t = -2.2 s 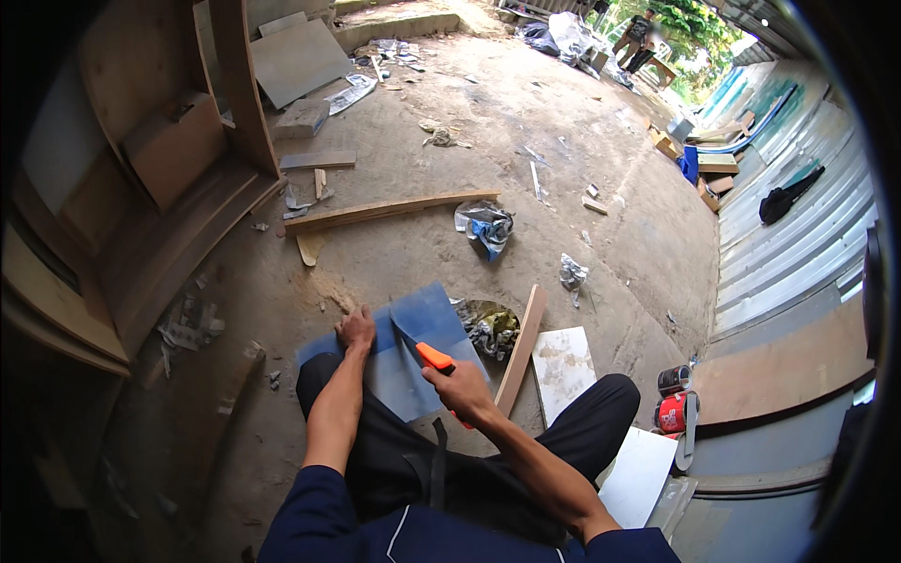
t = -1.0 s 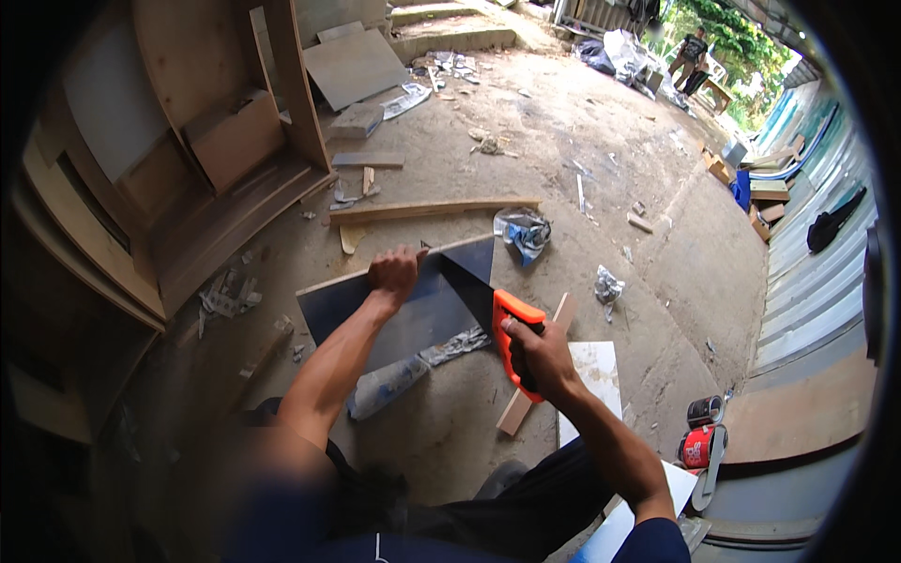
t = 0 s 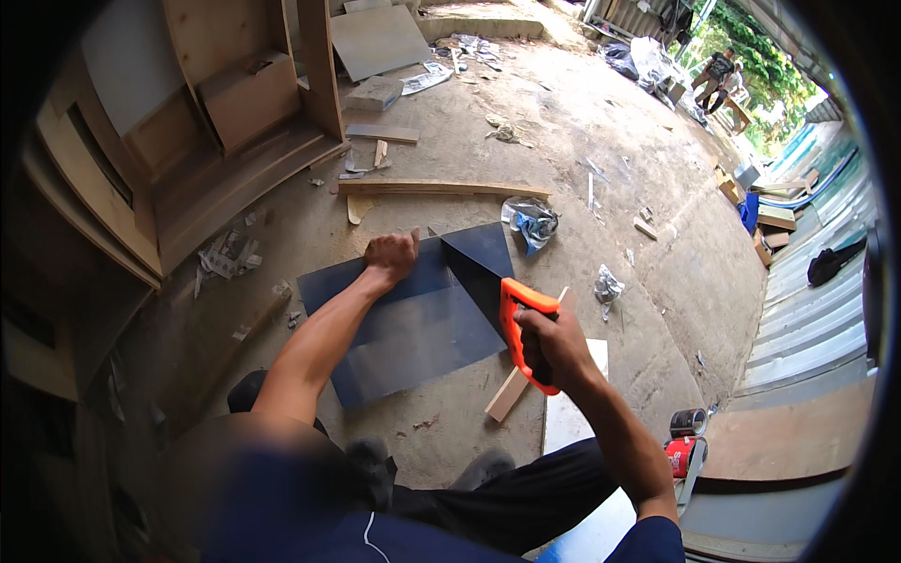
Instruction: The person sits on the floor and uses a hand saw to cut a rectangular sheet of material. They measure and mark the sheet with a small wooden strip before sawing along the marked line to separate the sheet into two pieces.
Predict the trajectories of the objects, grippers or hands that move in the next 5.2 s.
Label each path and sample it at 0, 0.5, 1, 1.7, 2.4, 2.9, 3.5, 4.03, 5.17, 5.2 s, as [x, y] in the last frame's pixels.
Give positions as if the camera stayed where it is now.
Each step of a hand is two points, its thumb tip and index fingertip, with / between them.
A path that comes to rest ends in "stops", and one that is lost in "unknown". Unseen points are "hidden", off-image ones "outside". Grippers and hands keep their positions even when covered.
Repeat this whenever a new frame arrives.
hand saw with orange handle: [504, 303] [512, 240] [524, 197] [531, 219] [479, 255] [456, 345] [449, 341] [447, 364] [534, 281] [537, 281]
blue and white laminated board: [408, 312] [398, 322] [404, 315] [397, 321] [378, 304] [405, 341] [394, 347] [398, 351] [388, 338] [388, 336]
left hand: [416, 234]/[402, 252] [430, 262]/[413, 265] [447, 270]/[424, 267] [439, 267]/[415, 271] [415, 251]/[392, 265] [385, 263]/[381, 277] [386, 277]/[379, 289] [359, 288]/[352, 286] [398, 282]/[375, 286] [395, 280]/[372, 286]
right hand: [518, 314]/[533, 330] [527, 189]/[545, 208] [521, 135]/[542, 145] [545, 165]/[549, 177] [503, 225]/[511, 239] [474, 388]/[482, 383] [464, 369]/[471, 374] [457, 390]/[462, 391] [553, 294]/[550, 304] [555, 291]/[551, 301]

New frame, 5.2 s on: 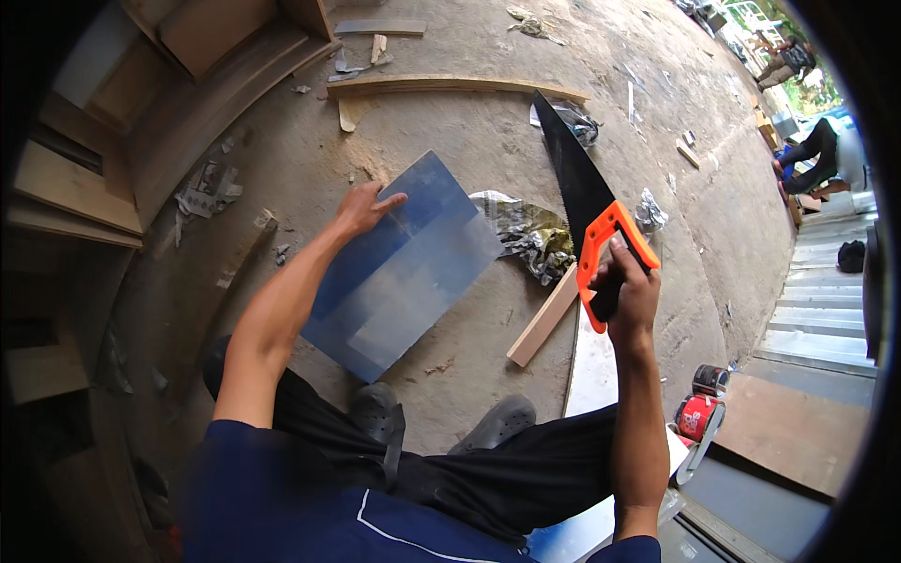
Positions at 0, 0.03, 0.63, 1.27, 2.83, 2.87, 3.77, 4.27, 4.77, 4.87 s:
hand saw with orange handle: [594, 218] [598, 217] [626, 223] [618, 198] [493, 226] [489, 225] [545, 184] [522, 177] [491, 189] [487, 190]
blue and white laminated board: [398, 267] [398, 266] [441, 227] [447, 224] [392, 357] [391, 356] [455, 248] [402, 227] [412, 271] [422, 265]
left hand: [410, 199]/[382, 203] [406, 197]/[378, 204] [362, 159]/[345, 209] [387, 181]/[362, 227] [379, 189]/[409, 258] [378, 186]/[407, 256] [346, 224]/[398, 227] [289, 245]/[316, 231] [386, 240]/[302, 196] [394, 250]/[334, 199]
right hand: [619, 240]/[612, 252] [621, 236]/[614, 248] [636, 243]/[632, 234] [633, 196]/[624, 195] [480, 285]/[489, 257] [479, 284]/[488, 256] [530, 228]/[551, 235] [511, 249]/[525, 233] [506, 254]/[519, 245] [506, 252]/[516, 245]

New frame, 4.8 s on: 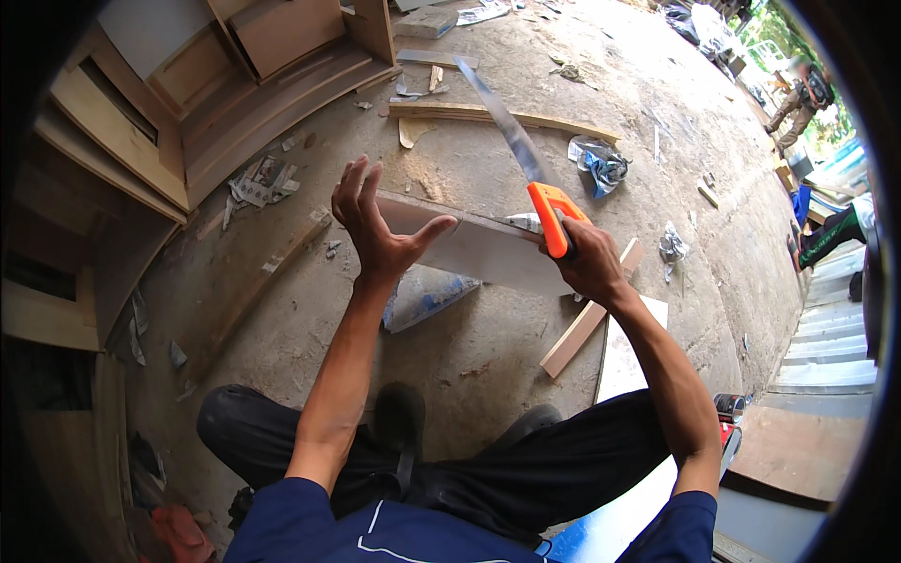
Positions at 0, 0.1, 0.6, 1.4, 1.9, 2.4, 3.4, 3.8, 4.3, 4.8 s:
hand saw with orange handle: [539, 190] [535, 191] [533, 182] [660, 196] [549, 218] [570, 163] [547, 171] [571, 157] [588, 195] [565, 210]
blue and white laminated board: [472, 251] [476, 253] [488, 265] [434, 230] [394, 202] [431, 236] [480, 268] [503, 275] [470, 285] [476, 290]
left hand: [452, 220]/[389, 167] [457, 230]/[413, 177] [468, 241]/[455, 217] [360, 212]/[348, 234] [401, 261]/[430, 260] [441, 289]/[465, 311] [371, 236]/[396, 267] [414, 235]/[398, 269] [389, 280]/[393, 313] [378, 266]/[388, 294]
right hand: [550, 246]/[561, 239] [549, 245]/[558, 239] [558, 227]/[550, 209] [648, 222]/[649, 217] [551, 246]/[553, 224] [536, 225]/[558, 189] [535, 227]/[547, 217] [552, 190]/[564, 190] [576, 233]/[586, 224] [557, 258]/[575, 241]

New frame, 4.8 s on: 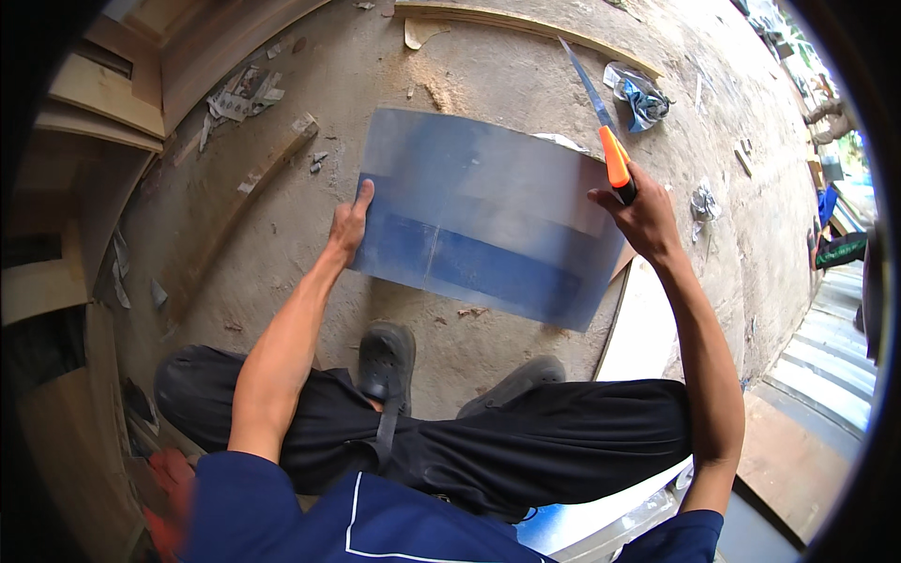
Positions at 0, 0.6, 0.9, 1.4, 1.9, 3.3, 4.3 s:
hand saw with orange handle: [608, 138] [615, 133] [588, 139] [597, 143] [631, 131] [649, 177] [578, 197]
blue and white laminated board: [486, 218] [483, 207] [485, 209] [495, 184] [530, 164] [404, 118] [427, 184]
left hand: [367, 182]/[380, 215] [360, 155]/[349, 193] [365, 146]/[345, 183] [355, 97]/[344, 146] [405, 140]/[427, 152] [455, 103]/[464, 87] [448, 262]/[455, 199]
right hand: [592, 194]/[614, 178] [595, 195]/[618, 164] [581, 199]/[594, 167] [596, 199]/[617, 195] [626, 184]/[651, 188] [651, 168]/[644, 176] [561, 248]/[566, 242]

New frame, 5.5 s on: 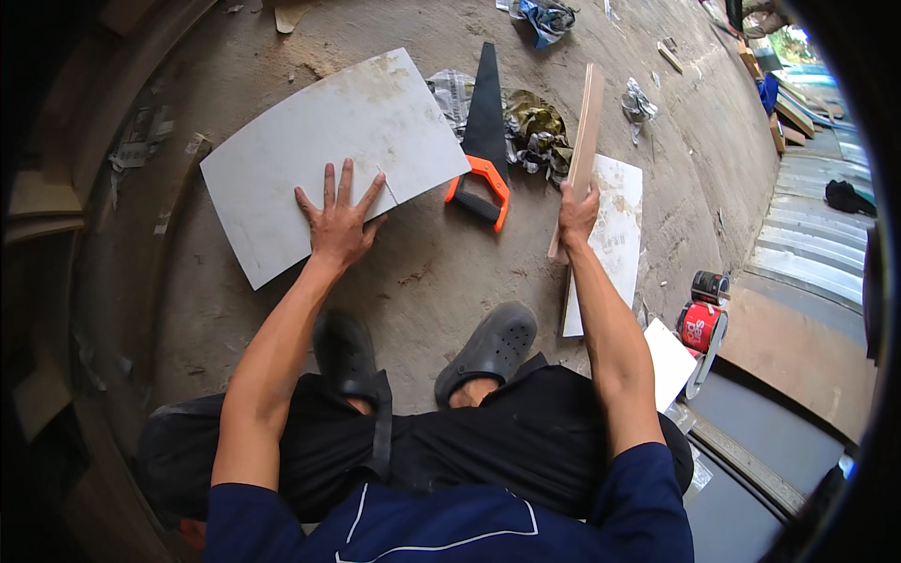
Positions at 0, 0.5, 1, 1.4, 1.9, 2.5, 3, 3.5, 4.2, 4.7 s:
flat wooden strip: [581, 159] [624, 134] [389, 141] [377, 139] [384, 129] [391, 125] [383, 124] [384, 118] [364, 92] [390, 124]
left hand: [380, 220]/[385, 178] [381, 213]/[382, 173] [351, 166]/[327, 148] [363, 169]/[312, 139] [361, 172]/[318, 136] [360, 170]/[320, 136] [361, 172]/[321, 135] [350, 156]/[317, 132] [350, 152]/[318, 113] [342, 148]/[314, 112]
right hand: [565, 182]/[593, 181] [598, 150]/[626, 149] [391, 214]/[418, 173] [372, 236]/[396, 188] [371, 245]/[394, 198] [371, 245]/[395, 198] unknown

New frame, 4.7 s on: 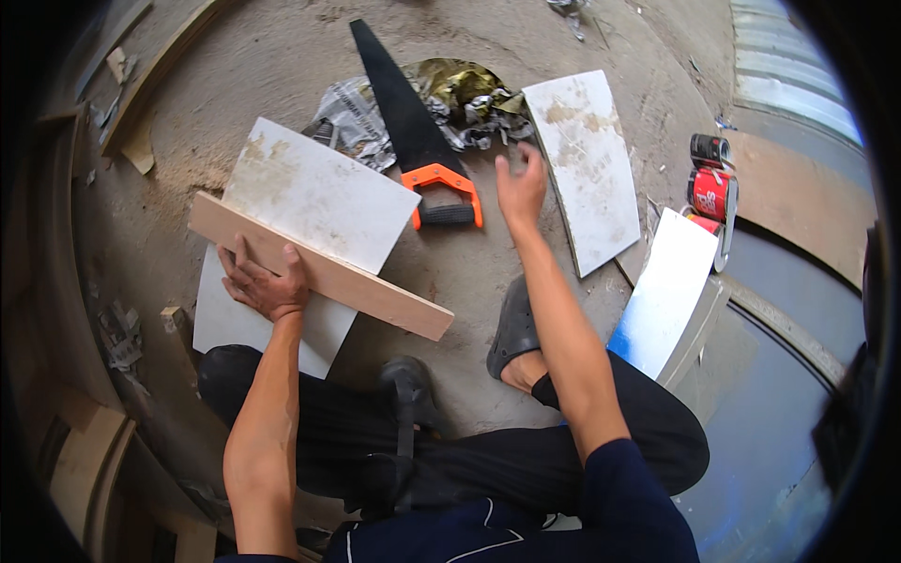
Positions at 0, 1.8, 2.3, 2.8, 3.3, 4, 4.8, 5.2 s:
flat wooden strip: [321, 267] hidden [316, 274] [301, 255] stops
small thin marking tool: hidden [464, 205] [448, 237] hidden hidden hidden hidden hidden
right hand: [492, 161]/[514, 149] [452, 206]/[462, 211] [449, 242]/[447, 246] [376, 312]/[388, 268] [382, 316]/[382, 271] stops

